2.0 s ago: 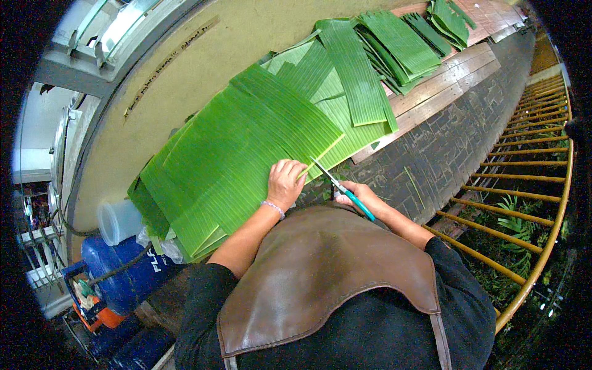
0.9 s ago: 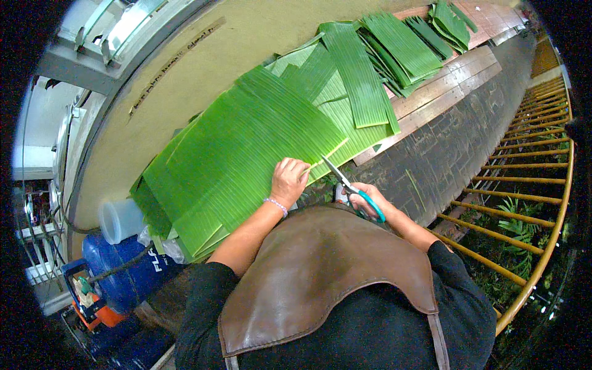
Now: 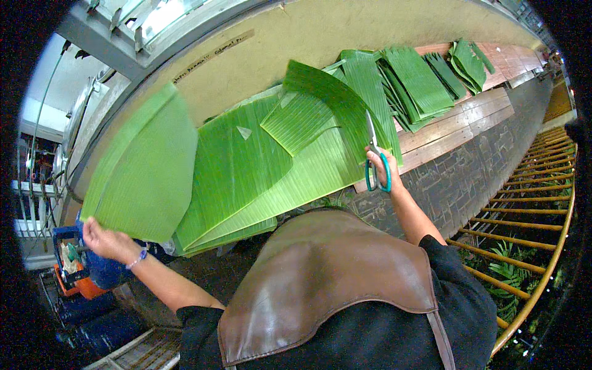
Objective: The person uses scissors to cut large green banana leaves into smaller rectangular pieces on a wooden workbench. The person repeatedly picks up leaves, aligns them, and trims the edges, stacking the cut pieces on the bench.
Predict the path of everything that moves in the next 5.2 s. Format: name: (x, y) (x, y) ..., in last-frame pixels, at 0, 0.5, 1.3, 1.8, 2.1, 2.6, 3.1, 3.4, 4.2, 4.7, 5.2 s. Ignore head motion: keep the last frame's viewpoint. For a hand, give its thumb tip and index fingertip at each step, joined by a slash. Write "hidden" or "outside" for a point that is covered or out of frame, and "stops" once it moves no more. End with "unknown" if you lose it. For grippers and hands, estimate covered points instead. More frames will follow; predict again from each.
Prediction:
teal-handled scissors: (375, 150) (386, 141) (342, 187) (317, 189) (315, 186) (321, 204) (312, 203) (312, 203) (305, 171) (359, 145) (386, 133)
broad banana leaf sheet: (143, 166) (216, 160) (221, 155) (224, 159) (225, 158) (224, 162) (229, 164) (230, 164) (226, 176) (133, 201) (219, 166)
rectangular banana leaf strip: (340, 100) (372, 95) (371, 98) (371, 98) (371, 98) (371, 98) (371, 98) (371, 98) (371, 98) (371, 98) hidden
rectangular banana leaf strip: hidden hidden hidden hidden hidden hidden hidden hidden (257, 159) (310, 99) (369, 92)
left hand: (91, 215)/(90, 217) (275, 173)/(274, 169) (266, 194)/(264, 185) (268, 191)/(269, 186) (268, 193)/(269, 184) (257, 205)/(255, 196) (271, 199)/(271, 193) (273, 200)/(273, 193) (266, 205)/(266, 201) (100, 238)/(97, 235) (272, 189)/(271, 175)
right hand: (368, 154)/(366, 150) (386, 132)/(378, 136) (340, 195)/(337, 190) (313, 198)/(315, 195) (309, 194)/(313, 194) (321, 215)/(320, 206) (305, 213)/(310, 207) (305, 214)/(310, 207) (309, 168)/(297, 174) (352, 150)/(352, 143) (386, 126)/(380, 129)

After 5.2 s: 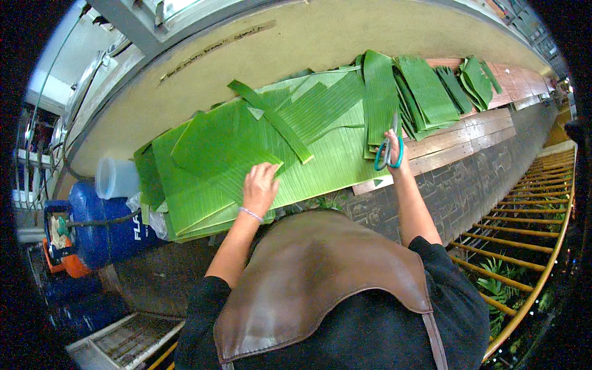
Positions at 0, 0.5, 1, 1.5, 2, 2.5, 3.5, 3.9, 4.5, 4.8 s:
teal-handled scissors: (391, 139) (352, 175) (296, 203) (296, 203) (299, 204) (300, 172) (396, 147) (415, 152) (410, 147) (406, 144)
broad banana leaf sheet: (222, 153) (225, 157) (224, 156) (227, 158) (228, 159) (218, 166) (231, 119) stops
rectangular banana leaf strip: hidden hidden hidden hidden hidden (257, 157) (382, 101) (385, 102) hidden hidden
left hand: (274, 181)/(275, 167) (252, 207)/(249, 194) (258, 199)/(258, 195) (263, 202)/(262, 199) (264, 203)/(264, 201) (232, 196)/(230, 195) (274, 161)/(271, 152) (358, 149)/(344, 141) (375, 134)/(359, 130) (369, 144)/(350, 143)
right hand: (392, 131)/(386, 134) (353, 184)/(348, 178) (299, 213)/(302, 207) (297, 213)/(302, 208) (302, 211)/(304, 210) (302, 175)/(299, 173) (397, 138)/(385, 142) (411, 151)/(402, 151) (401, 143)/(396, 140) (402, 141)/(393, 143)

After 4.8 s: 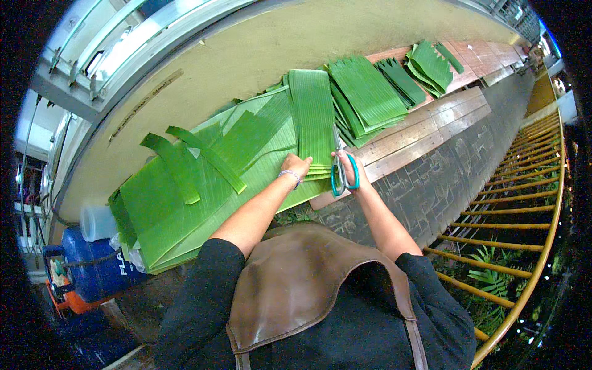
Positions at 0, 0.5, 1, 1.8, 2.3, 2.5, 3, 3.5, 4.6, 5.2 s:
teal-handled scissors: (339, 155) (333, 161) (311, 118) (310, 123) (310, 123) (310, 123) (310, 123) (310, 123) (310, 123) (317, 118)
stack of rectangular banana leaf strips: (314, 120) (304, 129) (242, 160) (195, 115) (232, 199) (221, 179) (215, 189) (228, 188) (206, 185) (171, 193)
left hand: (311, 160)/(294, 161) (289, 157)/(285, 146) (232, 201)/(227, 195) (200, 155)/(194, 138) (208, 164)/(218, 166) (201, 159)/(210, 157) (229, 185)/(242, 183) (216, 183)/(225, 178) (209, 194)/(213, 189) (172, 202)/(176, 199)
right hand: (340, 152)/(333, 154) (327, 165)/(326, 162) (304, 129)/(312, 117) (242, 154)/(239, 135) (234, 166)/(230, 160) (235, 161)/(234, 158) (256, 187)/(257, 181) (273, 185)/(272, 177) (297, 141)/(304, 138) (318, 122)/(329, 110)

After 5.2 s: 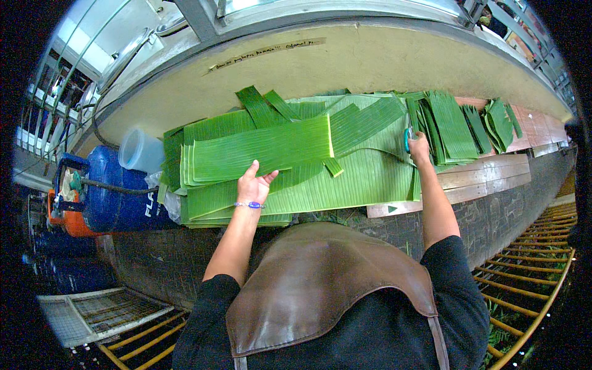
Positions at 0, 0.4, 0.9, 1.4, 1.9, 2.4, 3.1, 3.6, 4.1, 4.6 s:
teal-handled scissors: (409, 135) (379, 159) (340, 175) (339, 173) (340, 176) (339, 170) (330, 183) (346, 181) (337, 168) (336, 167)
stack of rectangular banana leaf strips: (259, 150) (255, 140) (261, 135) (260, 139) (260, 139) (261, 143) (257, 151) (239, 145) (259, 159) (263, 160)
left hand: (256, 160)/(259, 158) (252, 149)/(254, 148) (259, 142)/(265, 138) (258, 147)/(267, 141) (258, 149)/(266, 144) (262, 153)/(269, 148) (256, 160)/(260, 161) (240, 153)/(245, 150) (265, 167)/(268, 165) (271, 168)/(273, 169)
right hand: (407, 139)/(417, 132) (369, 172)/(372, 158) (325, 189)/(336, 164) (329, 183)/(332, 167) (325, 184)/(331, 179) (327, 175)/(330, 173) (323, 187)/(325, 196) (341, 192)/(338, 195) (326, 180)/(327, 180) (325, 169)/(329, 173)

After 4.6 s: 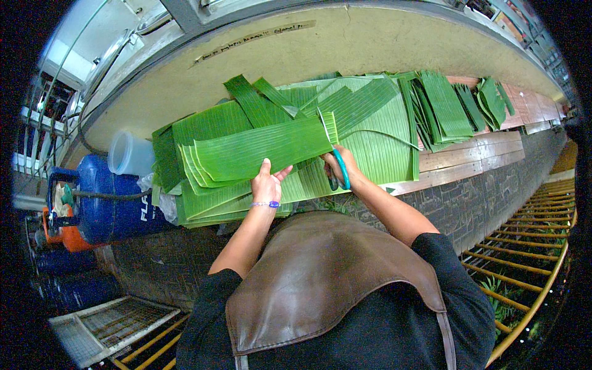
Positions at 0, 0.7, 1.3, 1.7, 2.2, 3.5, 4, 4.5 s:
teal-handled scissors: (334, 151) (344, 122) (339, 127) stops
stack of rectangular banana leaf strips: (257, 150) (242, 156) (228, 145) (285, 160) (273, 115) (278, 136) (279, 149) (276, 151)
left hand: (267, 158)/(268, 158) (250, 162)/(251, 161) (267, 156)/(261, 147) (285, 174)/(283, 172) (256, 156)/(247, 153) (265, 150)/(264, 137) (274, 155)/(279, 140) (269, 164)/(272, 142)
right hand: (322, 155)/(326, 158) (346, 138)/(348, 109) (297, 158)/(283, 145) (296, 176)/(296, 171) (269, 159)/(270, 148) (264, 156)/(266, 166) (266, 173)/(263, 179) (355, 146)/(348, 124)

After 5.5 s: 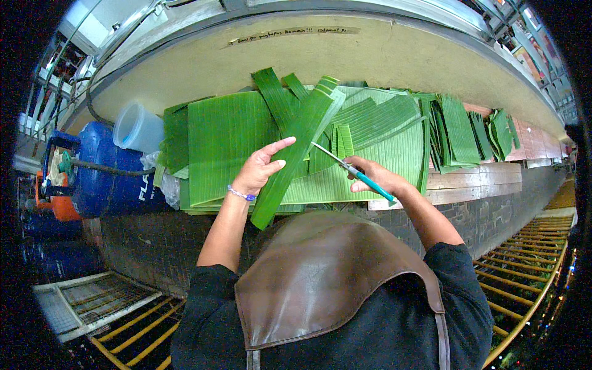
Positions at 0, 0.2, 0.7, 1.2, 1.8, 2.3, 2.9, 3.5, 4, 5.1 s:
teal-handled scissors: (352, 171) (349, 165) (349, 167) (346, 167) (341, 156) (322, 142) (322, 145) (331, 198) (332, 197) (333, 187)
stack of rectangular banana leaf strips: (295, 153) (298, 157) (300, 164) (298, 165) (287, 170) (295, 143) (290, 135) (268, 114) (282, 116) (294, 111)
left hand: (287, 167)/(293, 141) (291, 170)/(299, 147) (291, 178)/(302, 154) (292, 177)/(302, 155) (291, 164)/(291, 135) (289, 152)/(296, 146) (289, 145)/(288, 123) (267, 127)/(264, 105) (281, 129)/(277, 105) (297, 129)/(295, 103)
right hand: (351, 192)/(345, 162) (345, 186)/(341, 159) (342, 182)/(341, 163) (339, 183)/(342, 168) (332, 166)/(336, 165) (312, 152)/(300, 139) (309, 162)/(307, 139) (331, 220)/(325, 184) (328, 217)/(325, 184) (322, 201)/(328, 183)

